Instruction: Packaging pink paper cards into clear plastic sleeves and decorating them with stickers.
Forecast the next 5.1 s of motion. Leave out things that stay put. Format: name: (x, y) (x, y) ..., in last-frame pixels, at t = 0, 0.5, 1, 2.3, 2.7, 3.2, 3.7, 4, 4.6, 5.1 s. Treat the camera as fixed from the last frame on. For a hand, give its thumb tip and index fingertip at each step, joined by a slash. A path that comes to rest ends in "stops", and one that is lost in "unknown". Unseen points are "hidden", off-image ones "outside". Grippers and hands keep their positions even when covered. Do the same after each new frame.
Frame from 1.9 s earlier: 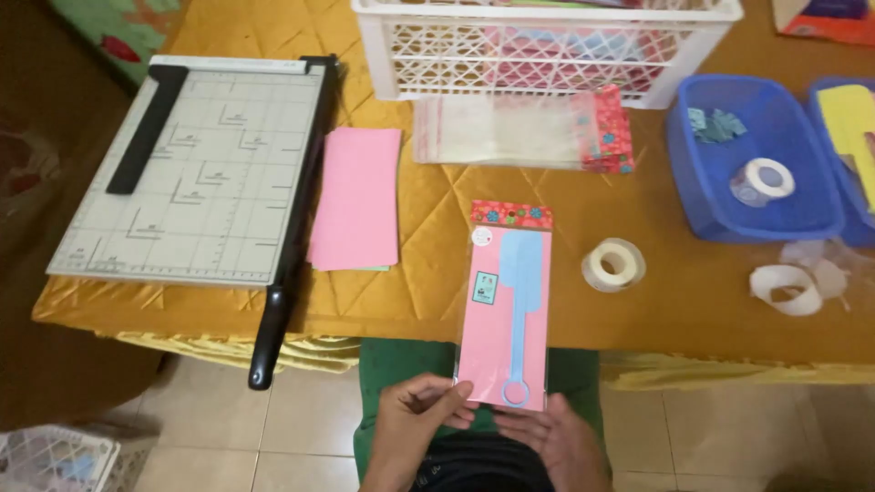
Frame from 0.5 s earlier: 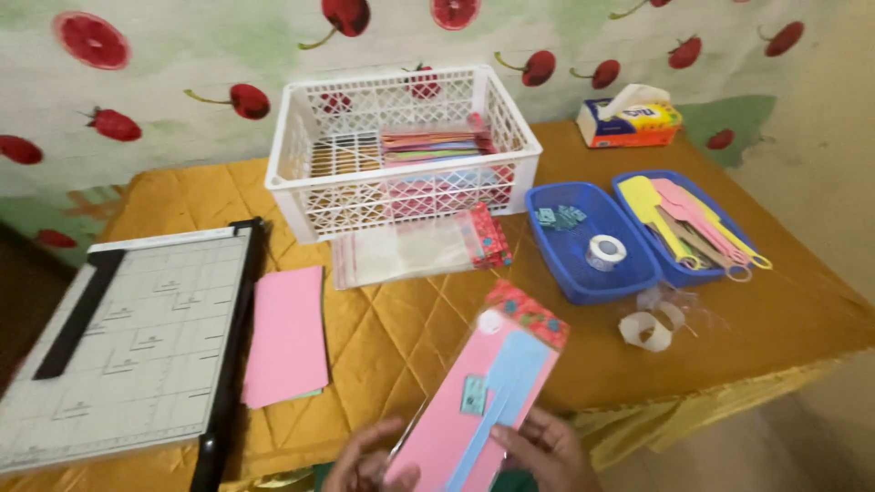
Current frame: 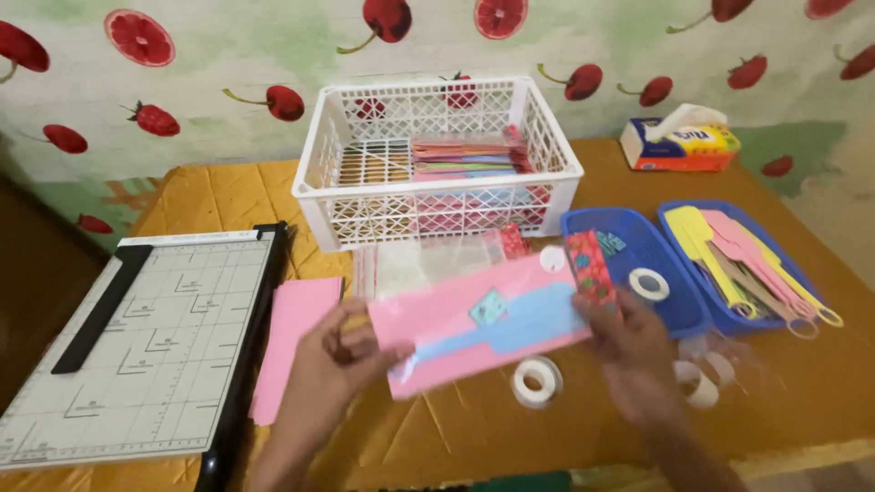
packaged pink card with blue spatula cutout: (489, 312) (468, 135) (460, 173) hidden hidden hidden hidden hidden hidden hidden
clear plastic sleeve with red floral header: hidden hidden hidden hidden hidden (433, 278) (443, 278) (405, 341) (410, 409) (411, 408)
left hand: (404, 353)/(387, 316) (405, 143)/(392, 130) (417, 180)/(404, 178) (407, 242)/(409, 230) (427, 307)/(414, 283) (415, 287)/(418, 276) (379, 276)/(376, 264) (339, 372)/(340, 369) outside outside
right hand: (588, 307)/(581, 289) (536, 137)/(542, 99) (524, 180)/(516, 170) (457, 263)/(450, 251) (477, 296)/(470, 285) (481, 283)/(470, 271) (498, 245)/(503, 232) (482, 242)/(492, 196) (409, 489)/(398, 455) outside

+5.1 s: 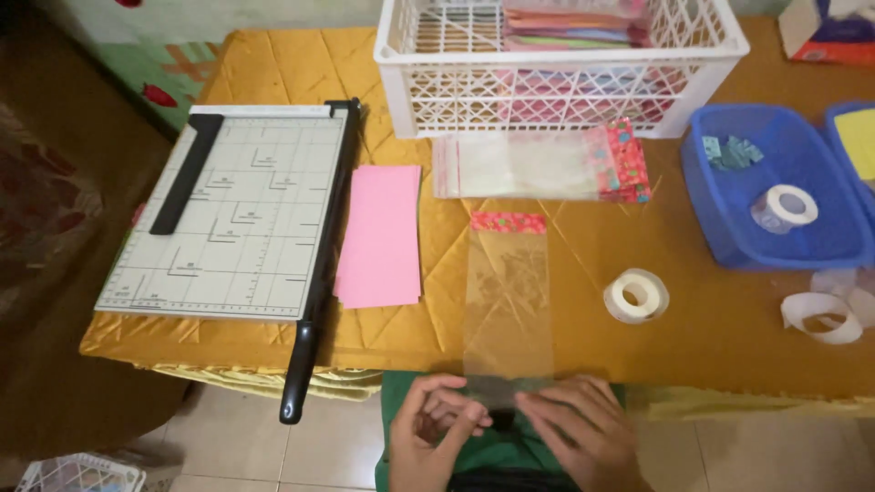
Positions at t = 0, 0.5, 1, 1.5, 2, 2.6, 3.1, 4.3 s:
clear plastic sleeve with red floral header: (509, 306) (539, 310) (513, 314) (525, 327) (532, 297) (529, 284) stops
pink paper card: (380, 235) (380, 235) (380, 235) (380, 235) (380, 235) (341, 255) (337, 261) (462, 338)
left hand: (478, 413)/(461, 385) (492, 397)/(485, 369) (502, 395)/(467, 329) (522, 343)/(529, 303) (505, 335)/(499, 277) (389, 338)/(378, 308) (358, 393)/(355, 372) (444, 400)/(430, 406)
right hand: (526, 412)/(526, 399) (558, 415)/(554, 396) (543, 432)/(543, 431) (542, 409)/(542, 409) (536, 394)/(525, 406) (459, 408)/(457, 386) (401, 322)/(390, 304) (510, 388)/(510, 374)

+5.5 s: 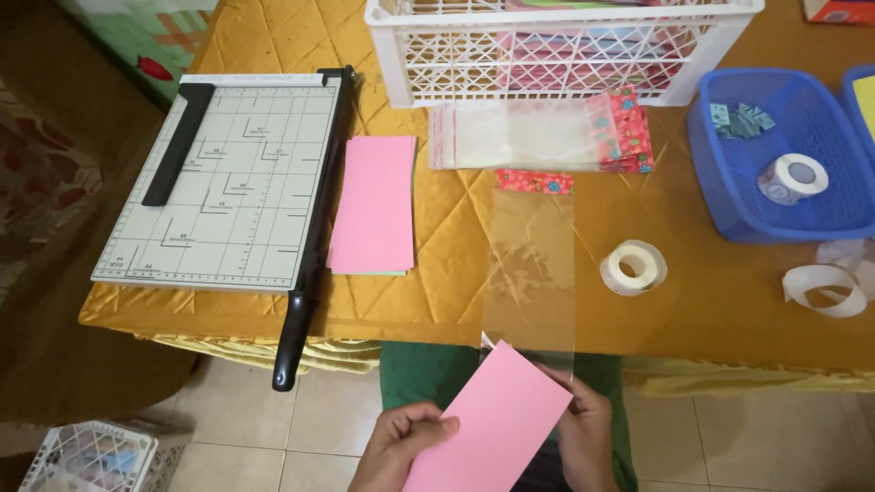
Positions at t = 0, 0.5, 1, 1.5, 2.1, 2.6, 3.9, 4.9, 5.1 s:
clear plastic sleeve with red floral header: (530, 276) (535, 273) (540, 275) (546, 275) (545, 281) (548, 290) (533, 307) (546, 317) (544, 314)
pink paper card: (485, 426) (506, 416) (504, 421) (508, 421) (521, 413) (538, 402) (541, 382) (549, 345) (546, 341)
left hand: (449, 426)/(446, 444) (466, 431)/(458, 443) (464, 435)/(459, 445) (467, 436)/(460, 446) (482, 429)/(476, 437) (502, 410)/(502, 422) (506, 379)/(511, 379) (523, 388)/(526, 396) (519, 384)/(524, 391)
right hand: (540, 398)/(535, 369) (546, 394)/(536, 369) (548, 397)/(540, 373) (572, 388)/(549, 366) (569, 392)/(554, 384) (567, 395)/(552, 389) (566, 433)/(583, 382) (571, 415)/(564, 397) (560, 425)/(564, 400)

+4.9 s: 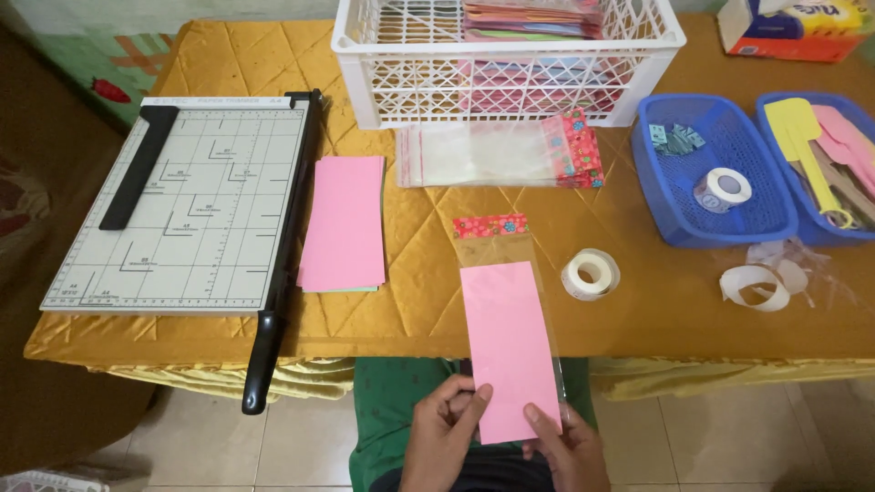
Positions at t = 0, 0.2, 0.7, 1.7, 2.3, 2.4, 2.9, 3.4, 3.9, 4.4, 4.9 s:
clear plastic sleeve with red floral header: (506, 325) (504, 323) (501, 324) (512, 325) (513, 323) (518, 322) (516, 320) (519, 278) (503, 251) (513, 256) (511, 276)
pink paper card: (510, 351) (507, 348) (507, 343) (512, 328) (513, 324) (518, 325) (516, 323) (519, 283) (503, 256) (512, 262) (510, 277)
left hand: (487, 395)/(491, 403) (483, 391)/(488, 398) (486, 395)/(491, 395) (490, 405)/(492, 404) (489, 400)/(494, 400) (493, 400)/(498, 400) (479, 386)/(484, 383) (487, 330)/(484, 315) (475, 296)/(462, 280) (486, 299)/(479, 280) (557, 387)/(547, 321)
right hand: (534, 418)/(528, 401) (525, 430)/(528, 405) (533, 426)/(544, 395) (520, 407)/(514, 389) (513, 402)/(515, 381) (517, 402)/(519, 382) (528, 392)/(521, 383) (540, 367)/(526, 369) (605, 352)/(596, 350) (536, 349)/(540, 330) (570, 401)/(571, 393)

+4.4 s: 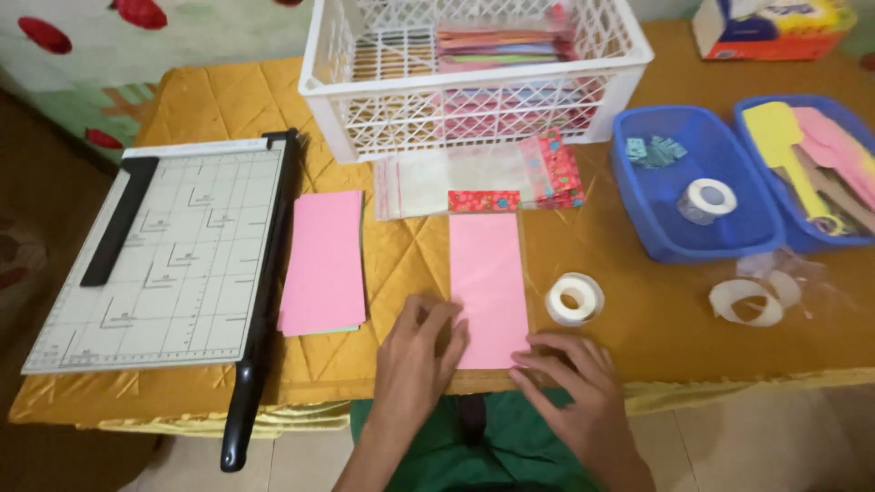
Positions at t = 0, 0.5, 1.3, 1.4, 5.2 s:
clear plastic sleeve with red floral header: (488, 284) (479, 298) (497, 370) (495, 375) (501, 285)
pink paper card: (488, 290) (479, 300) (498, 381) (495, 386) (501, 290)
left hand: (463, 329)/(455, 310) (541, 415)/(527, 348) (436, 424)/(432, 394) (450, 421)/(445, 393) unknown
right hand: (515, 379)/(518, 359) (555, 430)/(555, 422) (501, 431)/(490, 407) (500, 438)/(488, 414) (705, 140)/(697, 132)

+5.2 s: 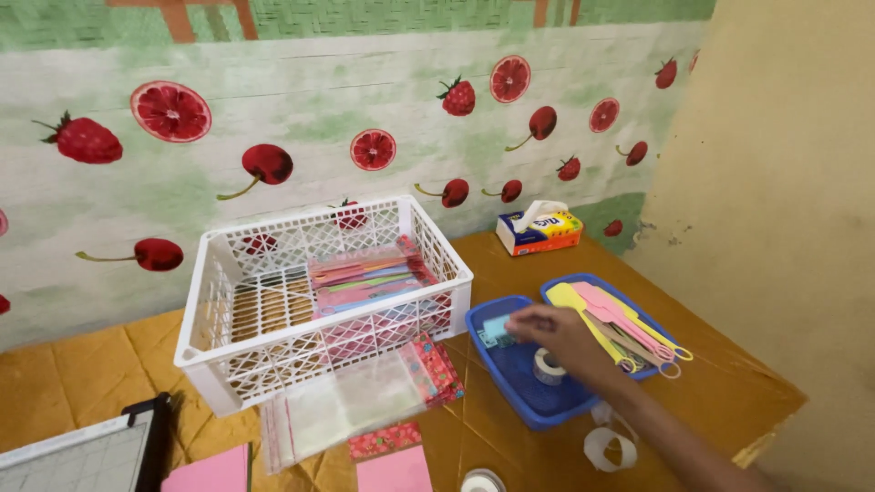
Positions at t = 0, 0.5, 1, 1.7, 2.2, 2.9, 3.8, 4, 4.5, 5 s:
clear plastic sleeve with red floral header: (392, 467) (392, 467) (392, 467) (392, 467) outside outside outside outside outside outside
pink paper card: (394, 474) (394, 474) (394, 474) (394, 474) outside outside outside outside outside outside
small teal printed sticker: (498, 327) outside outside outside outside outside outside outside outside outside
right hand: (512, 335)/(506, 327) outside outside outside outside outside outside outside outside outside

